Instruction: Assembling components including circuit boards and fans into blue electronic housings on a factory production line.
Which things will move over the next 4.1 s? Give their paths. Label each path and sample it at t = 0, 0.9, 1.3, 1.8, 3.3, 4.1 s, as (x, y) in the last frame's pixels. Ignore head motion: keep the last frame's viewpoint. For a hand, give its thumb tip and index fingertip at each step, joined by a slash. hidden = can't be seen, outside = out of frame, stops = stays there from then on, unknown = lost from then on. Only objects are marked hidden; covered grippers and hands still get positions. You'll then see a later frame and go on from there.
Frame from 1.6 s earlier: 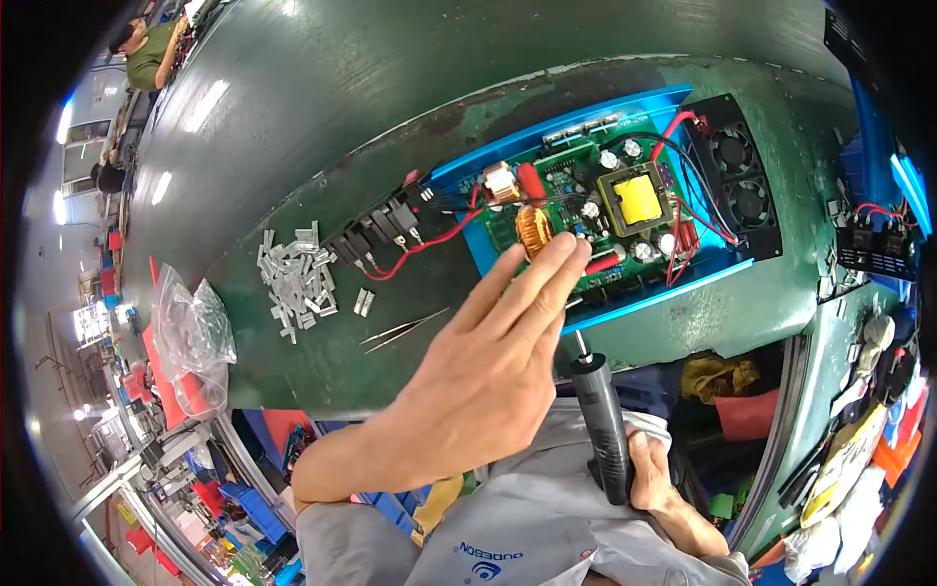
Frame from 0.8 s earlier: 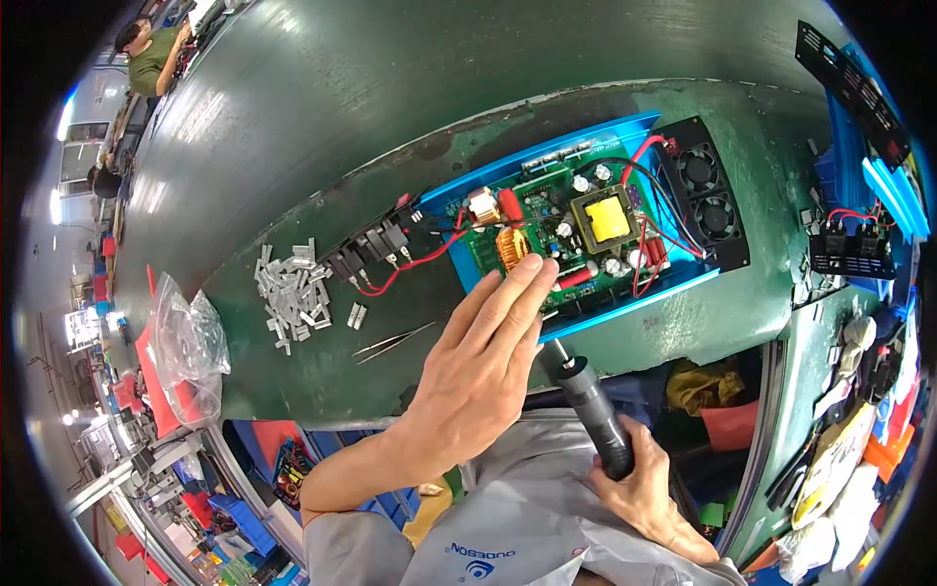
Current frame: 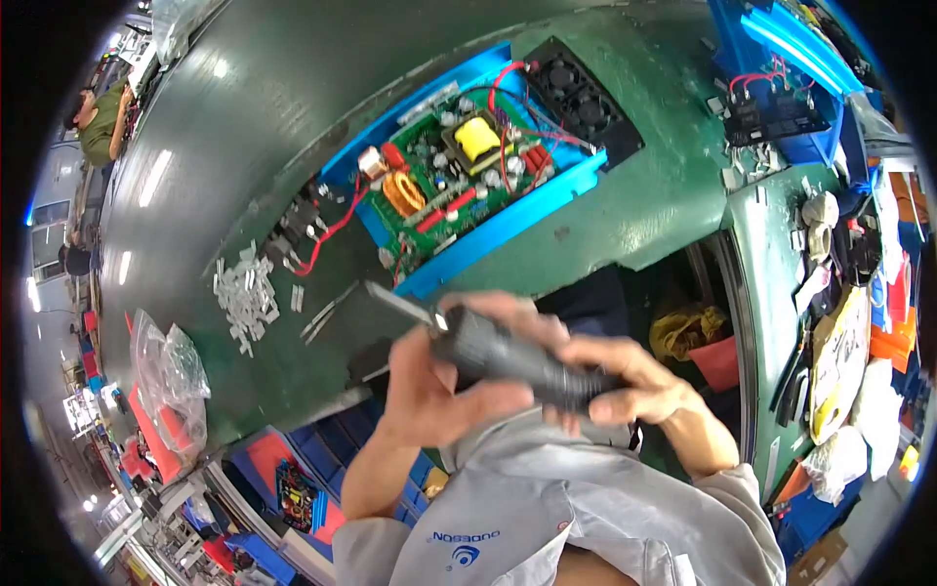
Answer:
black electric screwdriver: (515, 360) (514, 341) (507, 347) (520, 361) (501, 354) (518, 364)
left hand: (524, 397)/(507, 290) (437, 260)/(429, 227) (432, 265)/(421, 233) (429, 267)/(419, 232) (428, 271)/(420, 243) (420, 288)/(421, 253)
right hand: (585, 426)/(544, 382) (537, 389)/(535, 356) (531, 396)/(530, 361) (576, 338)/(511, 383) (524, 413)/(521, 384) (537, 413)/(511, 396)

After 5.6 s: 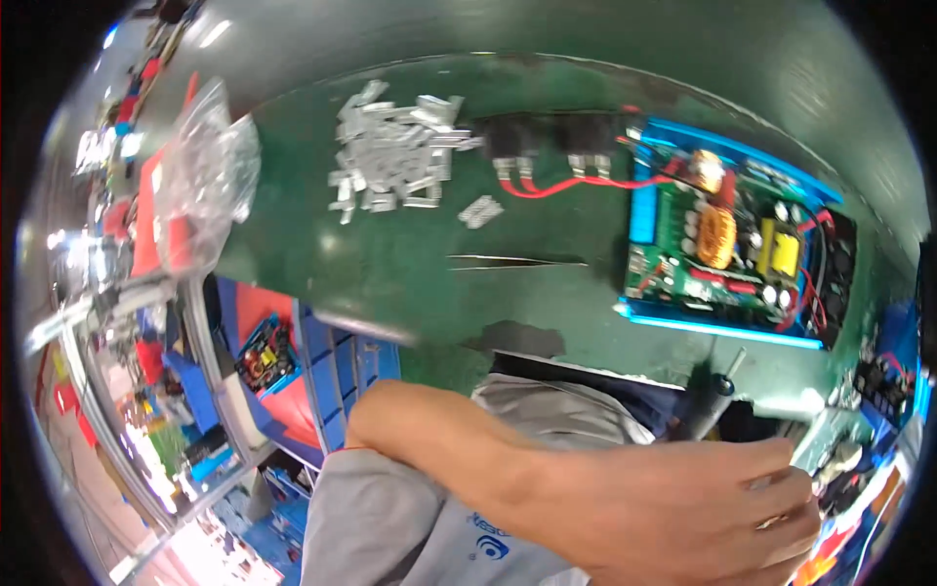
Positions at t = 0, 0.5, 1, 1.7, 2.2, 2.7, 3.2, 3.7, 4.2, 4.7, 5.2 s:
black electric screwdriver: (700, 410) (690, 420) (661, 414) (674, 402) (665, 419) (667, 426) (669, 430) (667, 428) (687, 423) (694, 416) (679, 413)
small metal clamp bar: hidden (395, 201) (517, 216) (730, 272) hidden hidden hidden hidden hidden hidden hidden
left hand: (727, 572)/(768, 548) (381, 225)/(375, 202) (431, 187)/(432, 167) (725, 277)/(727, 266) (720, 304)/(727, 293) (717, 304)/(733, 295) (707, 322)/(727, 314) (702, 343)/(728, 315) (717, 340)/(743, 311) (348, 221)/(330, 196) (323, 210)/(314, 199)
right hand: (692, 461)/(658, 438) (702, 450)/(675, 413) (677, 459)/(652, 421) (692, 448)/(666, 410) (696, 443)/(641, 440) (706, 451)/(632, 435) (712, 448)/(627, 445) (706, 453)/(637, 429) (711, 452)/(666, 424) (712, 447)/(677, 411) (693, 447)/(656, 425)

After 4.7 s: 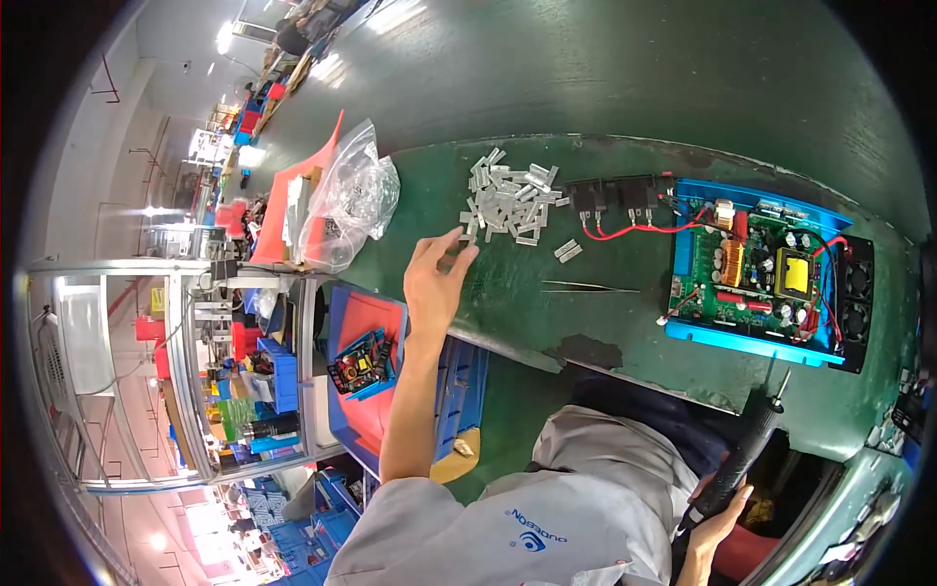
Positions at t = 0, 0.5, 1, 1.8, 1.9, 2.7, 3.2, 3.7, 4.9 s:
black electric screwdriver: (738, 459) (726, 451) (691, 430) (695, 416) (692, 419) (698, 451) (689, 444) (863, 390) hidden
blue housing with circuit board and fans: (758, 274) (758, 274) (758, 274) (758, 274) (758, 274) (758, 274) (766, 267) (638, 49) (638, 49)
small metal clamp bar: (467, 237) hidden hidden (772, 342) hidden hidden hidden hidden hidden
left hand: (465, 251)/(453, 231) (445, 241)/(438, 232) (492, 207)/(482, 197) (737, 293)/(746, 286) (735, 295)/(743, 290) (717, 328)/(732, 321) (717, 349)/(726, 325) (794, 233)/(803, 210) (598, 300)/(592, 284)
right hand: (750, 488)/(723, 456) (731, 484)/(701, 465) (704, 471)/(688, 444) (718, 459)/(693, 431) (720, 460)/(683, 438) (728, 466)/(656, 456) (716, 467)/(652, 452) (868, 445)/(890, 424) unknown

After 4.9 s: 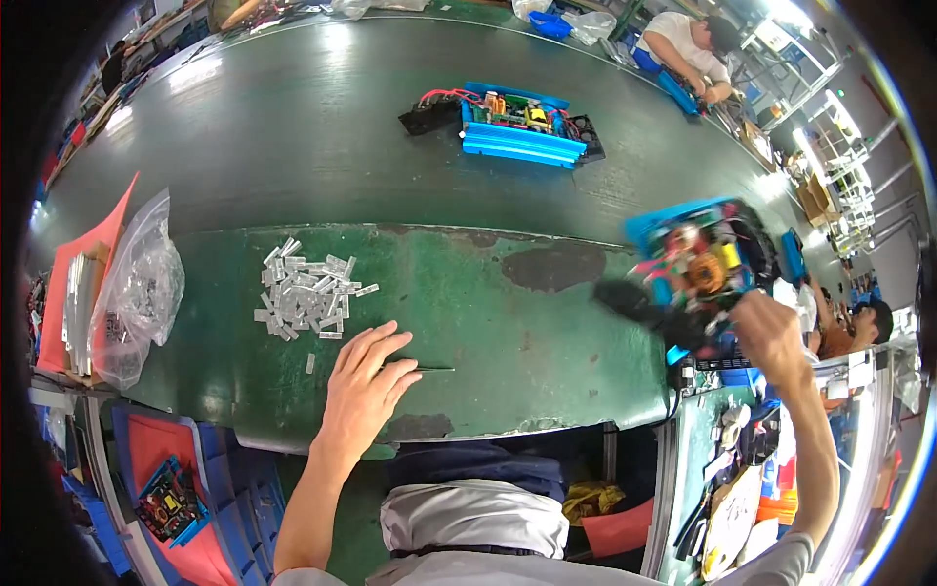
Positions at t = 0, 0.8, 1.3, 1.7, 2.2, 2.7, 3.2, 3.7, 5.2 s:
blue housing with circuit board and fans: (700, 267) (570, 342) (591, 312) (594, 299) (583, 305) (579, 319) (585, 320) (583, 323) (562, 343)
metal tweezers: (417, 369) hidden hidden hidden (536, 325) (532, 327) (544, 330) (540, 350) (473, 427)
left hand: (410, 380)/(404, 366) (521, 312)/(534, 285) (537, 321)/(531, 285) (539, 301)/(530, 276) (537, 342)/(525, 315) (554, 341)/(543, 322) (562, 346)/(550, 329) (548, 355)/(544, 339) (452, 396)/(473, 373)
right hand: (736, 328)/(740, 323) (637, 429)/(642, 420) (663, 377)/(679, 351) (488, 339)/(490, 327) (490, 391)/(497, 370) (611, 390)/(615, 377) (614, 358)/(631, 355) (603, 371)/(619, 376) (582, 409)/(609, 383)

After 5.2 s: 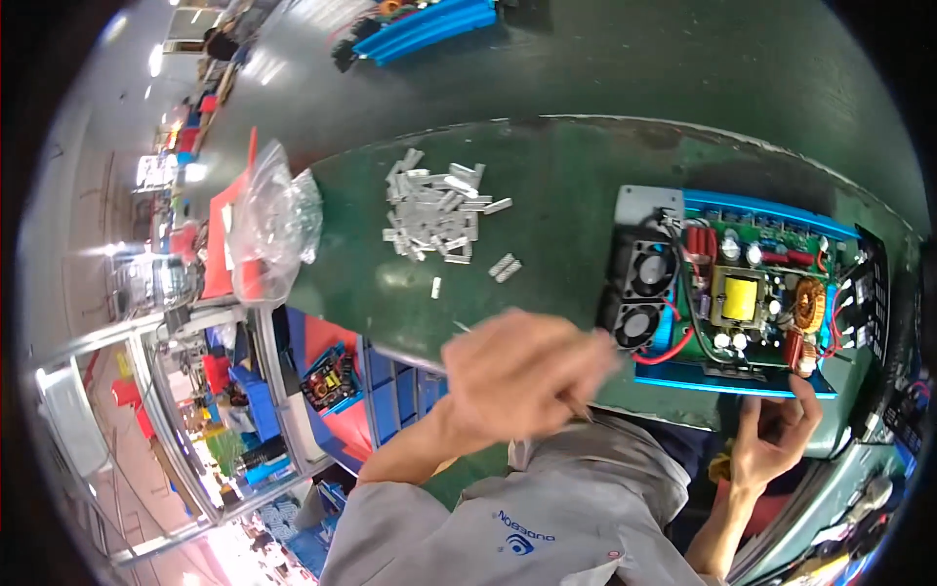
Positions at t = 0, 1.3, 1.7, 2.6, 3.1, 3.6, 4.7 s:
black electric screwdriver: (888, 399) (888, 399) (888, 399) (883, 383) (745, 461) (678, 452) (701, 471)
metal tweezers: (577, 409) (666, 440) (645, 370) (692, 360) (681, 343) (682, 337) (684, 379)
small metal clamp bar: hidden (693, 435) (733, 404) (741, 366) hidden hidden (739, 368)
left hand: (572, 356)/(594, 343) (659, 430)/(673, 416) (672, 379)/(677, 360) (696, 361)/(692, 359) (701, 340)/(704, 330) (700, 336)/(700, 319) (693, 365)/(709, 357)
right hand: (748, 397)/(789, 378) (692, 438)/(705, 430) (744, 419)/(738, 403) (851, 407)/(884, 399) (677, 497)/(703, 475) (634, 494)/(668, 454) (716, 490)/(651, 485)

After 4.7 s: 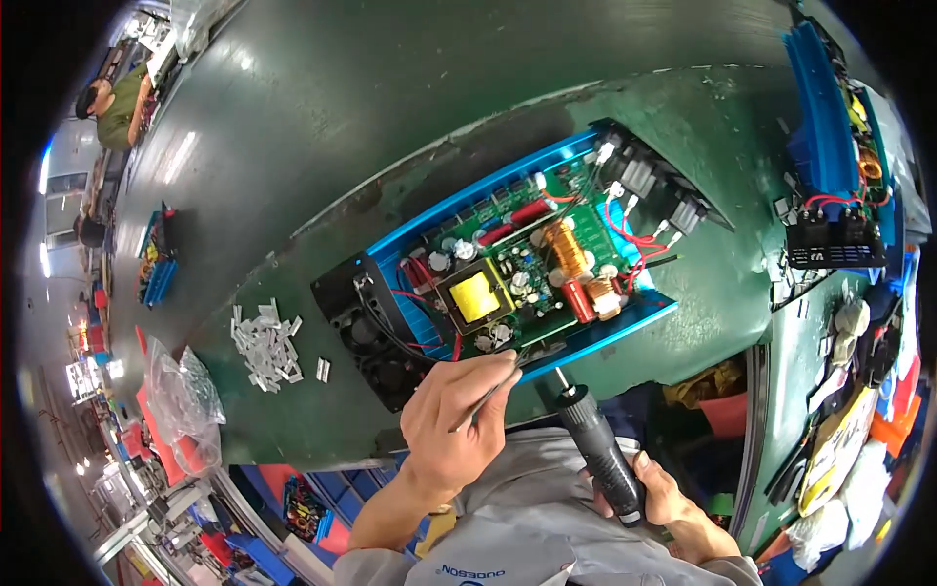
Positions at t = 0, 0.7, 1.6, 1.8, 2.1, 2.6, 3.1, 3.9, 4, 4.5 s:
black electric screwdriver: (599, 448) (600, 455) (590, 446) (589, 446) (590, 447) (592, 454) (726, 385) (742, 312) (743, 301) (748, 232)
metal tweezers: (489, 393) (489, 421) (498, 539) (539, 400) (550, 411) hidden hidden (296, 414) (290, 413) (283, 385)
left hand: (502, 372)/(495, 364) (504, 385)/(509, 366) (497, 436)/(508, 407) (513, 398)/(523, 356) (517, 388)/(525, 349) (515, 386)/(506, 383) (418, 383)/(410, 366) (296, 395)/(284, 386) (290, 398)/(279, 389) (284, 380)/(273, 370)
right hand: (641, 451)/(579, 474) (650, 461)/(579, 480) (595, 498)/(583, 461) (593, 496)/(580, 462) (632, 471)/(579, 461) (632, 457)/(563, 479) (707, 450)/(687, 402) (655, 303)/(653, 272) (663, 304)/(662, 274) (677, 311)/(680, 283)

